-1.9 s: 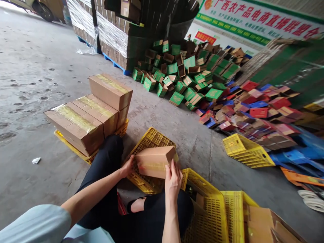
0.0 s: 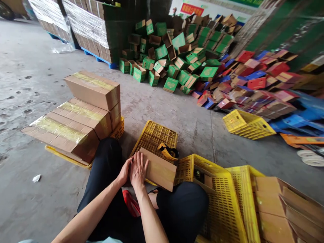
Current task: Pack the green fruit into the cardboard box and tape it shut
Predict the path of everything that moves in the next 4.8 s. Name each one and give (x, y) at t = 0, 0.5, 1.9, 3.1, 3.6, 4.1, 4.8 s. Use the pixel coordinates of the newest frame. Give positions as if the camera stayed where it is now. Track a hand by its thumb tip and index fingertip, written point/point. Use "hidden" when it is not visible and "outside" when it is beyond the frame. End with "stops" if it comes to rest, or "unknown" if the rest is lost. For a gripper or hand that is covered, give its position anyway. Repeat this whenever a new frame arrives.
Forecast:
taped brown cardboard box: (156, 169) (156, 170) (159, 170) (157, 169) (157, 165) (163, 166) (167, 167)
left hand: (131, 158)/(136, 154) (140, 165)/(142, 157) (149, 168)/(148, 156) unknown
right hand: (133, 162)/(135, 153) (150, 178)/(154, 169) (174, 169)/(167, 173) (171, 171)/(178, 164) (172, 172)/(168, 170) (174, 166)/(172, 156) (164, 170)/(171, 159)

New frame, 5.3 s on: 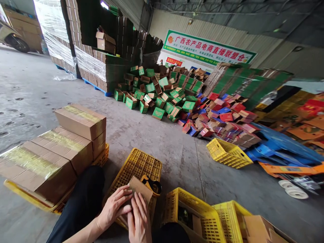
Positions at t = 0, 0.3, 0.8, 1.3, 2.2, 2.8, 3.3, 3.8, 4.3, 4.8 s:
left hand: (131, 210)/(135, 196) (123, 220)/(133, 197) (123, 217)/(132, 208) (127, 211)/(136, 192) (130, 199)/(136, 187) (131, 201)/(134, 186) (122, 190)/(127, 179) (122, 190)/(128, 180) (123, 188)/(129, 179) (123, 190)/(128, 183)
right hand: (130, 212)/(132, 195) (130, 216)/(130, 203) (129, 219)/(130, 203) (127, 215)/(135, 195) (135, 211)/(140, 196) (128, 206)/(132, 189) (126, 195)/(129, 181) (124, 198)/(127, 184) (117, 207)/(121, 192) (123, 217)/(119, 205)

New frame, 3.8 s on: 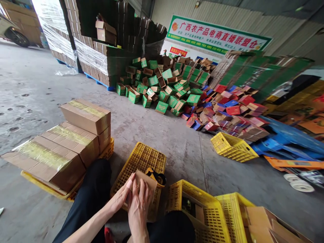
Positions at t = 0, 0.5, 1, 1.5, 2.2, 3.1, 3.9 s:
left hand: (130, 183)/(135, 173) (131, 181)/(135, 172) (130, 183)/(135, 176) (137, 211)/(139, 187) (141, 218)/(142, 190) (142, 213)/(151, 190) (134, 215)/(140, 190)
right hand: (132, 190)/(134, 177) (126, 198)/(128, 184) (131, 207)/(128, 196) (145, 211)/(149, 197) (152, 190)/(153, 182) (143, 211)/(150, 196) (138, 214)/(145, 199)

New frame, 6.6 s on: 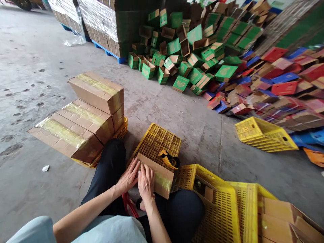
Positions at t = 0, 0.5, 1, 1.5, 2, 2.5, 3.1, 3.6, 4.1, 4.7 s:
left hand: (140, 176)/(140, 162) (138, 177)/(136, 160) (130, 175)/(136, 158) (137, 171)/(138, 159) (145, 192)/(147, 175) (147, 191)/(151, 178) (137, 185)/(140, 172) (136, 183)/(142, 174) (139, 185)/(144, 175) (140, 186)/(145, 175)
right hand: (141, 171)/(140, 164) (140, 170)/(141, 161) (135, 172)/(136, 161) (135, 180)/(136, 169) (146, 189)/(150, 177) (149, 190)/(150, 178) (151, 193)/(156, 182) (142, 183)/(140, 174) (146, 186)/(147, 177) (158, 193)/(159, 185)

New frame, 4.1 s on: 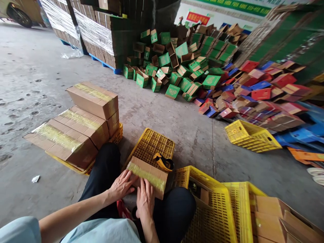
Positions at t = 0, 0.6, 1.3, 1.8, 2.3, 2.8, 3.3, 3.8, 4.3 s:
left hand: (133, 188)/(138, 177) (135, 189)/(139, 177) (134, 189)/(139, 178) (134, 189)/(139, 178) (134, 188)/(139, 177) (140, 185)/(139, 170) (144, 188)/(140, 168) (137, 181)/(135, 165) (132, 175)/(133, 161)
right hand: (140, 187)/(141, 179) (152, 194)/(153, 186) (163, 193)/(162, 189) unknown

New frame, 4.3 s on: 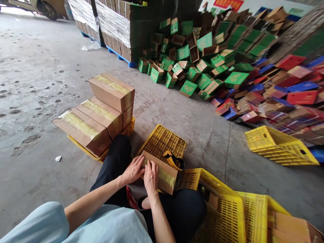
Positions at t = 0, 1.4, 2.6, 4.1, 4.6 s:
left hand: (143, 169)/(145, 156) (143, 171)/(145, 159) (142, 171)/(144, 158) (144, 185)/(147, 169) (146, 184)/(154, 172)
right hand: (147, 166)/(147, 159) (172, 187)/(171, 188) (172, 191)/(169, 189) (156, 189)/(165, 184) (150, 181)/(157, 173)

